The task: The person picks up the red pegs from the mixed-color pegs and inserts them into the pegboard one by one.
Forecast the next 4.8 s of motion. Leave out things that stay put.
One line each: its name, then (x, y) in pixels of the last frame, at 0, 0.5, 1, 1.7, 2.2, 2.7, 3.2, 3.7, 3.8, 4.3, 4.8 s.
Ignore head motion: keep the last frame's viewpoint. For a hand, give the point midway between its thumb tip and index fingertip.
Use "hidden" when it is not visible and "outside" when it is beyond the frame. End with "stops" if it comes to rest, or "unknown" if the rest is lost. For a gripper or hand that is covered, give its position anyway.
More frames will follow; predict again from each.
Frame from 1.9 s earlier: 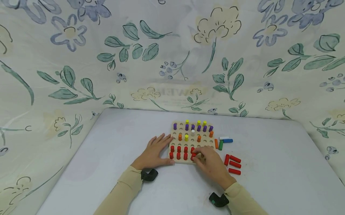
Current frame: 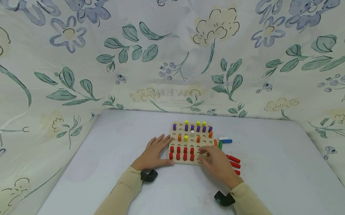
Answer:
red wooden peg: (234, 159) (234, 159) (234, 159) (234, 159) (234, 159) (234, 159) (234, 157) (235, 156) (235, 156) (233, 153) (234, 150)
right hand: (189, 155) (198, 152) (208, 152) (216, 153) (220, 154) (221, 155) (221, 156) (221, 155) (221, 155) (220, 152) (221, 150)

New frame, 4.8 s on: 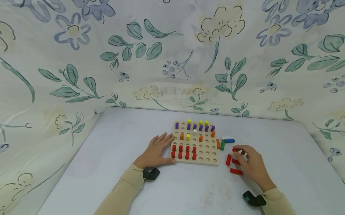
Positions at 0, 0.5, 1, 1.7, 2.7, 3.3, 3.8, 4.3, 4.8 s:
red wooden peg: (237, 150) (231, 150) (218, 149) (207, 148) (201, 150) stops
right hand: (224, 149) (218, 149) (206, 149) (197, 147) (192, 148) (192, 150) (195, 149) (202, 152) (213, 154)

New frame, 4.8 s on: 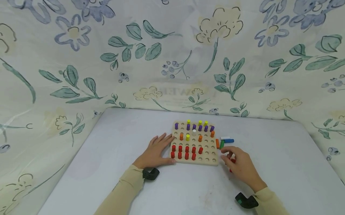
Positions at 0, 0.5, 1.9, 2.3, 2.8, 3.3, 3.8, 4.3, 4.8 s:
red wooden peg: (237, 162) (237, 162) (237, 162) (237, 162) (236, 158) (238, 155) (238, 154) (233, 151) (221, 151)
right hand: (212, 153) (218, 152) (223, 159) (222, 160) (222, 156) (224, 153) (226, 151) (221, 148) (211, 149)

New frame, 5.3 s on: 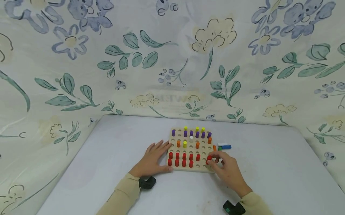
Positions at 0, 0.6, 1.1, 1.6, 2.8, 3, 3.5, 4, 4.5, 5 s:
red wooden peg: (209, 159) (202, 161) (199, 163) stops
right hand: (199, 158) (193, 160) (189, 162) (189, 162) (192, 162) (196, 160) (203, 157) (213, 154) (216, 156) (216, 160)

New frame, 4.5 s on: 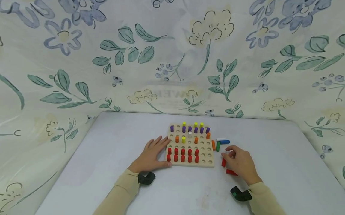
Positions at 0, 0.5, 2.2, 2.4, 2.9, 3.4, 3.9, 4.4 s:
red wooden peg: (224, 162) (224, 161) (225, 155) (224, 154) (221, 152) (219, 151) (214, 151) (208, 151)
right hand: (215, 152) (214, 155) (215, 150) (213, 149) (212, 148) (210, 148) (204, 149) (199, 149)

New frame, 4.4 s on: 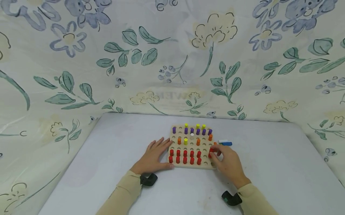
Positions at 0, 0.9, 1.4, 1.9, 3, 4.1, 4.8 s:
right hand: (201, 151) (198, 152) (197, 152) (196, 153) (199, 154) (213, 157) (217, 166)

